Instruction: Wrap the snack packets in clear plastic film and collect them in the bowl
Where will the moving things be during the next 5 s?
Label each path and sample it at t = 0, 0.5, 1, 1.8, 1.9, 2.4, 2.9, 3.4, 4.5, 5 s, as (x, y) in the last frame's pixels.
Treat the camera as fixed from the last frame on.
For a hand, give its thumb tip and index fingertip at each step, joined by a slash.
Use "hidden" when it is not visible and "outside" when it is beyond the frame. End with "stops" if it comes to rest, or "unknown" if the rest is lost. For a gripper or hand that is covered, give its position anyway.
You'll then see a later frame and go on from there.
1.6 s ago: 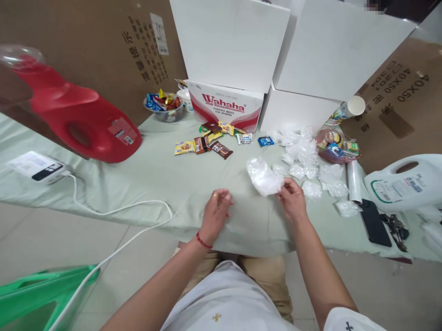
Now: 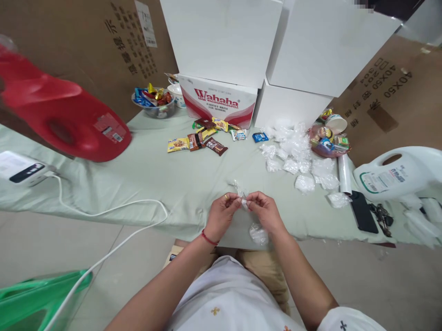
clear plastic film sheet: (240, 194) (230, 195) (230, 197) (229, 197) (229, 197) (230, 198) (228, 196) (242, 196) (233, 199) (260, 197)
crumpled plastic film piece: (259, 234) (259, 234) (259, 234) (259, 234) (259, 234) (259, 234) (259, 234) (259, 234) (288, 172) hidden
roll of plastic film: (344, 174) (345, 169) (351, 166) (345, 171) (345, 171) (349, 158) (335, 164) stops
left hand: (242, 198)/(240, 200) (221, 200)/(222, 203) (222, 203)/(222, 206) (222, 204)/(223, 207) (222, 204)/(223, 207) (223, 203)/(224, 206) (226, 202)/(224, 204) (240, 216)/(243, 218) (231, 194)/(226, 200) (238, 200)/(234, 203)
right hand: (244, 202)/(244, 202) (344, 180)/(350, 178) (345, 170)/(348, 176) (347, 187)/(348, 189) (346, 185)/(348, 187) (343, 167)/(347, 169) (305, 170)/(303, 171) (244, 198)/(244, 205) (293, 183)/(295, 179) (269, 184)/(269, 189)

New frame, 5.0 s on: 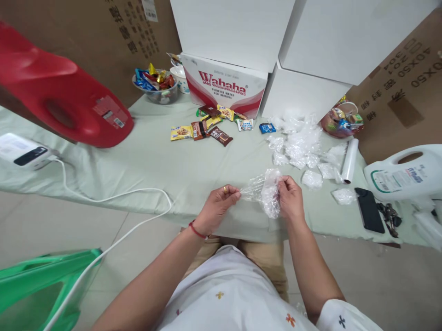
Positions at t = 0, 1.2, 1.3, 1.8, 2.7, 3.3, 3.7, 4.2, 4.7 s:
clear plastic film sheet: (266, 191) (252, 195) (252, 198) (247, 216) (248, 205) (241, 204) (236, 202) (253, 209) (251, 206)
left hand: (244, 193)/(239, 196) (247, 209)/(242, 216) (253, 223)/(249, 233) (243, 199)/(237, 196) (230, 191)/(230, 204) (216, 190)/(219, 204) (215, 189)/(218, 202) (220, 191)/(219, 205) (225, 193)/(222, 208)
right hand: (276, 178)/(275, 183) (288, 185)/(270, 193) (267, 193)/(259, 194) (263, 205)/(256, 203) (271, 191)/(270, 191) (267, 190)/(263, 190) (253, 201)/(252, 197) (294, 197)/(294, 197) (275, 190)/(273, 190)

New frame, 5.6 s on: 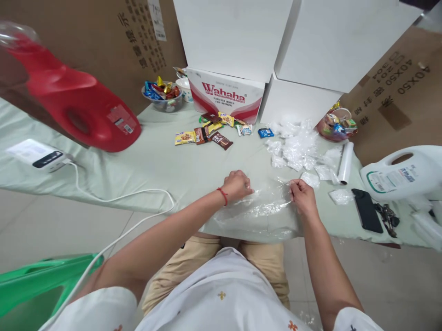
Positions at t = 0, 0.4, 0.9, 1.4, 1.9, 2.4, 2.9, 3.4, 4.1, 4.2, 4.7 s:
clear plastic film sheet: (257, 204) (252, 196) (243, 182) (238, 190) (237, 188) (232, 187) (235, 191) (233, 195) (233, 190) (232, 190) (232, 174)
blue snack packet: (266, 132) (266, 132) (266, 132) (266, 132) (262, 133) (241, 129) (247, 131) (231, 181) stops
left hand: (255, 186)/(245, 187) (227, 158)/(224, 157) (234, 184)/(234, 174) (215, 181)/(219, 170) (215, 182)/(218, 169) (214, 182)/(218, 170) (215, 182)/(218, 170) (216, 182)/(218, 169) (203, 228)/(212, 208) (196, 222)/(205, 213) (196, 175)/(198, 179)
right hand: (289, 181)/(290, 185) (281, 169)/(281, 175) (273, 161)/(273, 173) (269, 153)/(269, 157) (264, 138)/(263, 133) (244, 133)/(242, 124) (248, 138)/(251, 130) (232, 189)/(230, 177) (263, 222)/(259, 218) (264, 219)/(259, 219) (265, 172)/(265, 177)

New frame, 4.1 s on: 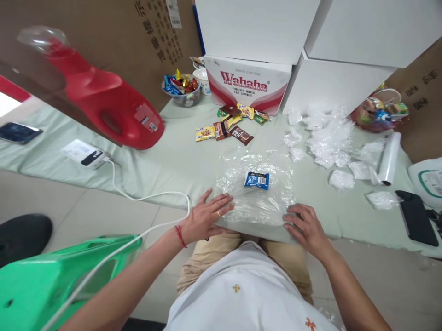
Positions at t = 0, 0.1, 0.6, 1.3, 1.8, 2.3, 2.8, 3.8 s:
clear plastic film sheet: (256, 188) (254, 189) (254, 173) (257, 169) (250, 176) (256, 179) (251, 180) (262, 177)
left hand: (227, 226)/(235, 207) (220, 220)/(228, 212) (219, 174)/(220, 176) (252, 183)/(264, 178) (244, 183)/(254, 183) (232, 147)/(218, 143) (230, 182)/(222, 181) (256, 180)/(247, 170)
right hand: (288, 224)/(283, 219) (289, 221)/(284, 220) (292, 171)/(290, 176) (255, 157)/(257, 148) (259, 183)/(248, 178) (261, 189)/(245, 181) (263, 188)/(248, 182) (274, 174)/(274, 173)

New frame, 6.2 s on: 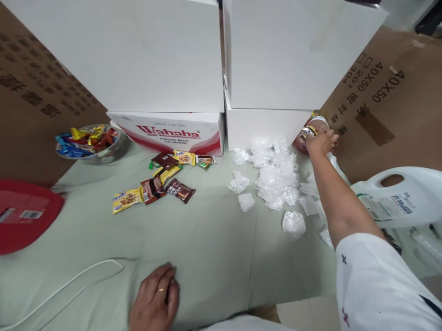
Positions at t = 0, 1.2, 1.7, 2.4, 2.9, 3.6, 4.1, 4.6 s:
clear plastic film sheet: (246, 201) (233, 250) (241, 247) (243, 259) (237, 258) (247, 249) (225, 249) (210, 260)
left hand: (172, 280)/(177, 272) (222, 257)/(221, 258) (224, 264)/(223, 267) (218, 274)/(214, 267) (215, 259)/(213, 273) (237, 253)/(227, 262) (176, 264)/(168, 265) (228, 293)/(221, 299)
right hand: (309, 130)/(312, 130) (234, 260)/(234, 254) (242, 260)/(244, 258) (267, 252)/(268, 251) (260, 255)/(262, 255) (268, 247)/(270, 248) (272, 245)/(275, 246) (249, 268)/(251, 263)

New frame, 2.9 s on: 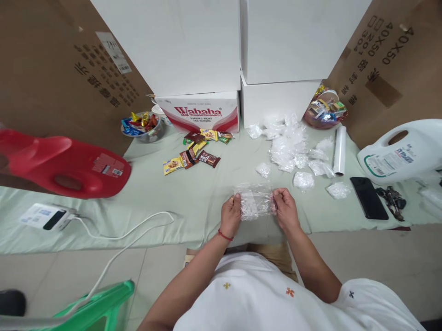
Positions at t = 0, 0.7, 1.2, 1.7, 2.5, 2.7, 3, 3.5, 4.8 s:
clear plastic film sheet: (256, 202) (263, 199) (246, 197) (237, 199) (238, 193) (241, 196) (242, 207) (248, 205) (236, 215)
left hand: (241, 194)/(240, 208) (256, 198)/(249, 203) (215, 196)/(209, 200) (253, 207)/(248, 213) (247, 198)/(244, 201) (248, 198)/(244, 202) (213, 189)/(215, 194) (244, 206)/(235, 215) (197, 197)/(200, 198)
right hand: (274, 191)/(276, 196) (280, 190)/(282, 194) (283, 189)/(286, 193) (267, 195)/(267, 197) (278, 194)/(266, 192) (267, 195)/(265, 198) (275, 189)/(274, 194) (268, 189)/(270, 194) (264, 198)/(264, 203)

